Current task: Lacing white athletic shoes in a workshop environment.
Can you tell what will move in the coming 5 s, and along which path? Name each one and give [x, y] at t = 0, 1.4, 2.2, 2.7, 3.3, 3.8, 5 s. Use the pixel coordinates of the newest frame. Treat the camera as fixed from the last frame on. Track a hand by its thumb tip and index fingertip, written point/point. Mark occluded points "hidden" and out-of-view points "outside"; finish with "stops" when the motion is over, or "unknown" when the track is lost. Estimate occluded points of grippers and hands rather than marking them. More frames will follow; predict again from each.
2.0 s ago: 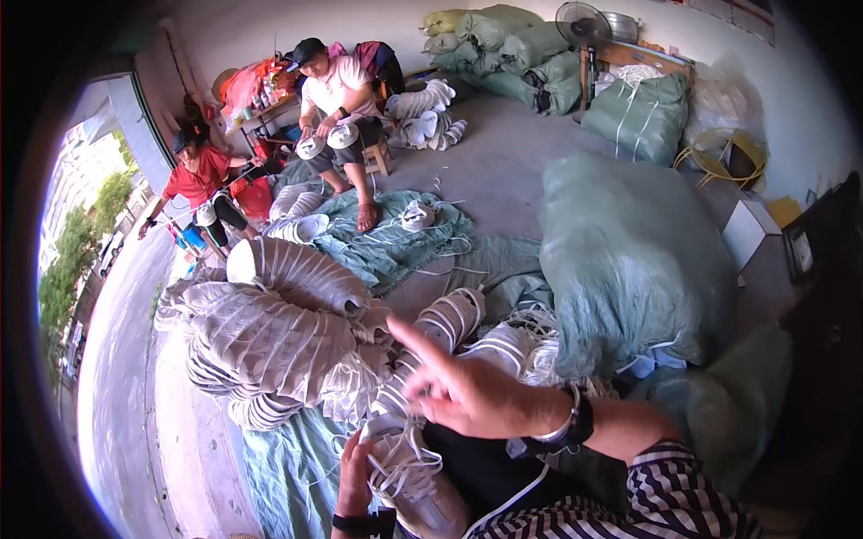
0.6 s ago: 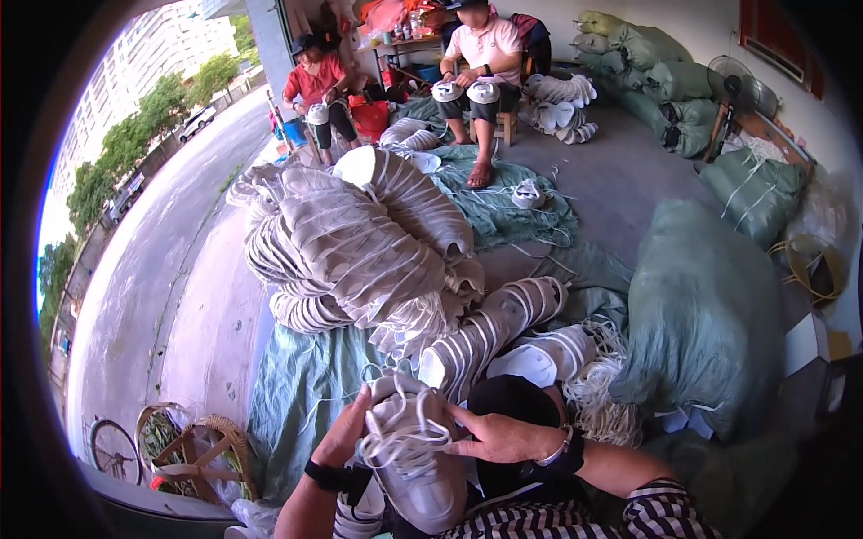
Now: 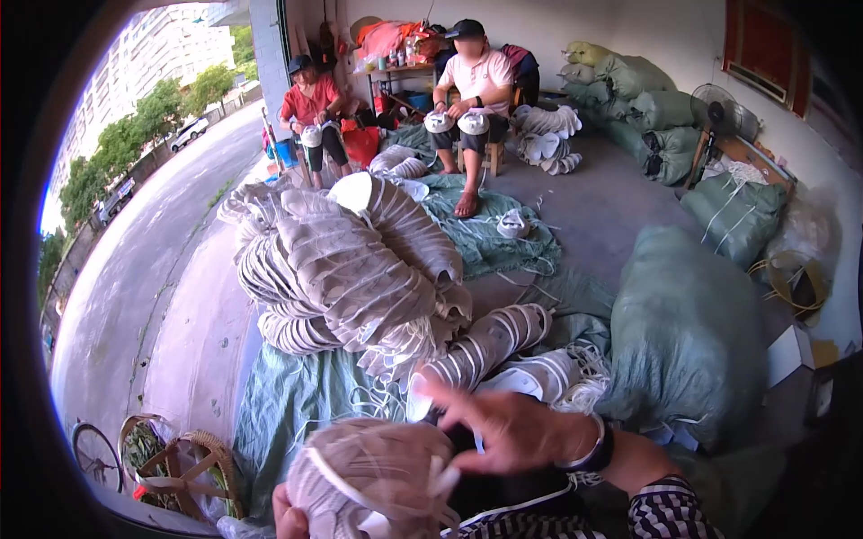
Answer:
white laced shoe upper: [371, 482] [273, 477] [352, 487] stops
left hand: [281, 489]/[316, 468] [320, 501]/[307, 493] [405, 526]/[397, 509] outside outside outside [443, 535]/[434, 502]
right hand: [451, 471]/[423, 374] [512, 420]/[503, 390] [506, 431]/[501, 393] [506, 360]/[501, 348] [463, 352]/[464, 336] [503, 348]/[499, 338] [610, 508]/[597, 404]

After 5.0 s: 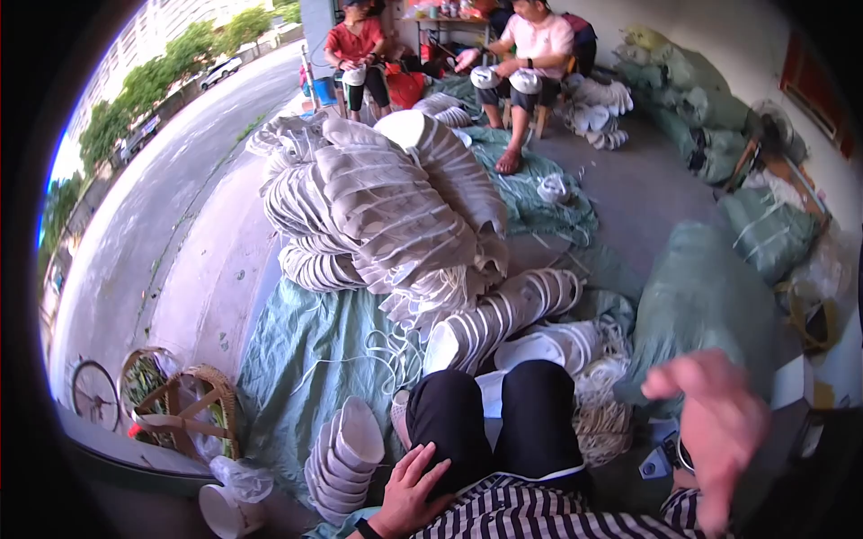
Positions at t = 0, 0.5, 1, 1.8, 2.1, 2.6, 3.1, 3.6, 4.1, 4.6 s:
white athletic shoe upper: [491, 393] [491, 393] [491, 393] [491, 393] [491, 393] [491, 393] [502, 390] [495, 393] [519, 374] [515, 380]
left hand: [452, 499]/[450, 463] [444, 497]/[445, 462] [458, 497]/[458, 463] [458, 495]/[456, 462] [455, 497]/[453, 464] [439, 493]/[432, 456] unknown
right hand: [685, 488]/[695, 379] [772, 522]/[765, 531] unknown

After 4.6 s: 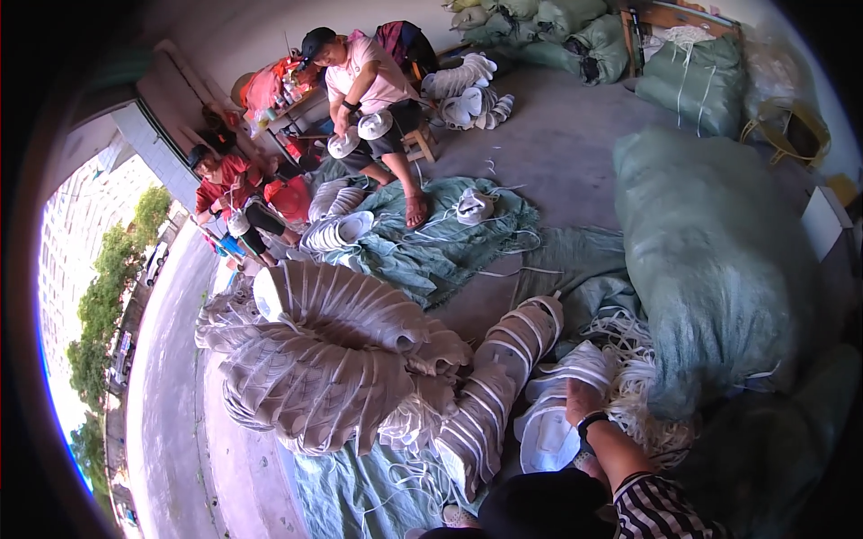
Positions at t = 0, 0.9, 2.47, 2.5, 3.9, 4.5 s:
white athletic shoe upper: [550, 431] [627, 393] outside outside outside outside
right hand: [572, 396]/[574, 375] [625, 416]/[606, 410] outside/[445, 525] outside/[446, 526] [470, 530]/[477, 511] outside/[478, 527]

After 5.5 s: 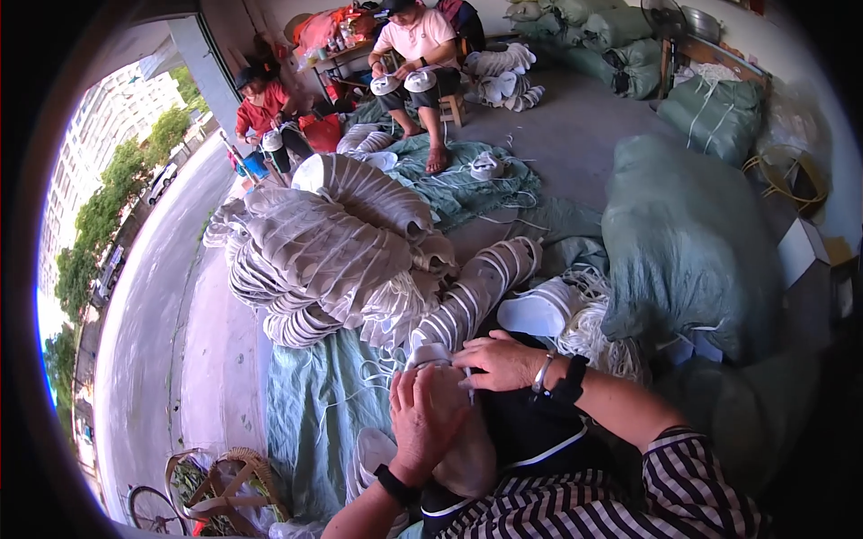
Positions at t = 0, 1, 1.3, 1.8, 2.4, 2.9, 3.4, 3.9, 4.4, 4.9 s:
white athletic shoe upper: [452, 420] [444, 423] [450, 423] [433, 405] [432, 410] [444, 403] stops
flat white shoelace: [546, 451] [546, 451] [546, 451] [546, 451] [546, 451] [608, 399] [593, 371] [510, 432] [503, 459] [450, 394]
left hand: [461, 410]/[428, 369] [435, 385]/[415, 365] [433, 380]/[414, 361] [456, 469]/[454, 435] [465, 478]/[463, 450] [536, 463]/[530, 426] [376, 450]/[382, 455] [467, 468]/[463, 467] [487, 467]/[482, 459] [492, 462]/[487, 455]
right hand: [463, 386]/[459, 369] [456, 385]/[447, 368] [459, 385]/[448, 362] [624, 327]/[609, 328] [583, 423]/[568, 411] [557, 457]/[558, 461] [708, 288]/[702, 284] [536, 395]/[520, 369] [512, 458]/[507, 457] [463, 385]/[464, 388]

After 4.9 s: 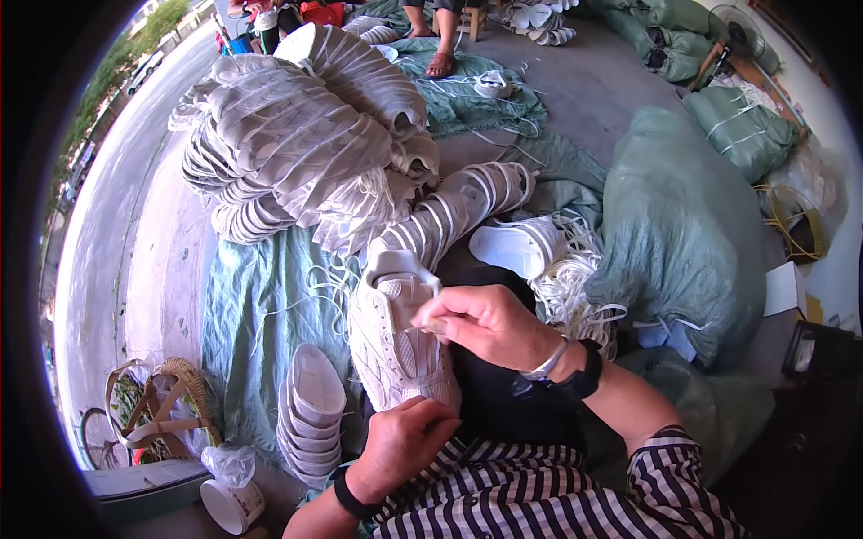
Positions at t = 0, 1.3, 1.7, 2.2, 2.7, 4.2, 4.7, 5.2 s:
white athletic shoe upper: [402, 337] [408, 348] [409, 350] [412, 351] [413, 346] [412, 346] stops
flat white shoelace: [411, 330] [399, 326] [436, 366] [440, 367] [438, 366] [440, 365] [526, 370] [520, 365]
left hand: [451, 426]/[447, 416] [395, 372]/[393, 330] [401, 374]/[391, 338] [402, 375]/[390, 348] [406, 371]/[391, 342] [393, 374]/[391, 340] [395, 369]/[387, 346] [388, 379]/[402, 355]
right hand: [435, 326]/[435, 330] [412, 352]/[409, 342] [451, 360]/[452, 357] [455, 364]/[456, 363] [456, 360]/[454, 362] [444, 366]/[446, 362] [435, 362]/[438, 359] [427, 364]/[435, 361]

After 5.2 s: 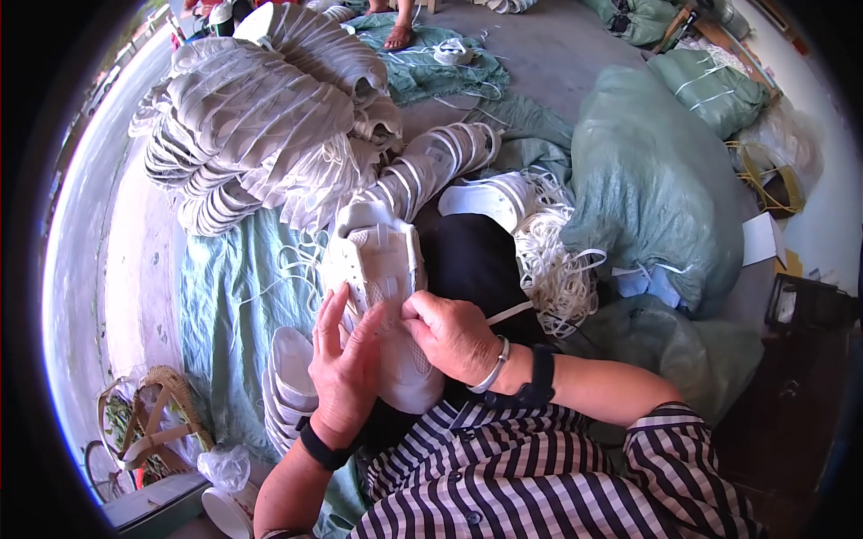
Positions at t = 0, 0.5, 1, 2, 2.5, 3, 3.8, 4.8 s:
white athletic shoe upper: [386, 305] [382, 301] [379, 299] [373, 313] [373, 313] [373, 313] [380, 296] [388, 274]
flat white shoelace: [507, 313] [513, 315] [511, 312] [461, 290] [496, 326] [422, 322] [427, 324] [354, 345]
left hand: [370, 341]/[383, 310] [371, 347]/[387, 325] [385, 335]/[384, 327] [149, 360]/[147, 358] [175, 386]/[171, 377] [168, 397]/[162, 379] [414, 315]/[407, 319] [438, 323]/[433, 310]
right hand: [410, 319]/[418, 315] [408, 322]/[416, 315] [404, 317]/[414, 310] [691, 221]/[683, 202] [776, 281]/[771, 272] [667, 249]/[664, 238] [438, 316]/[441, 314] [441, 309]/[442, 293]

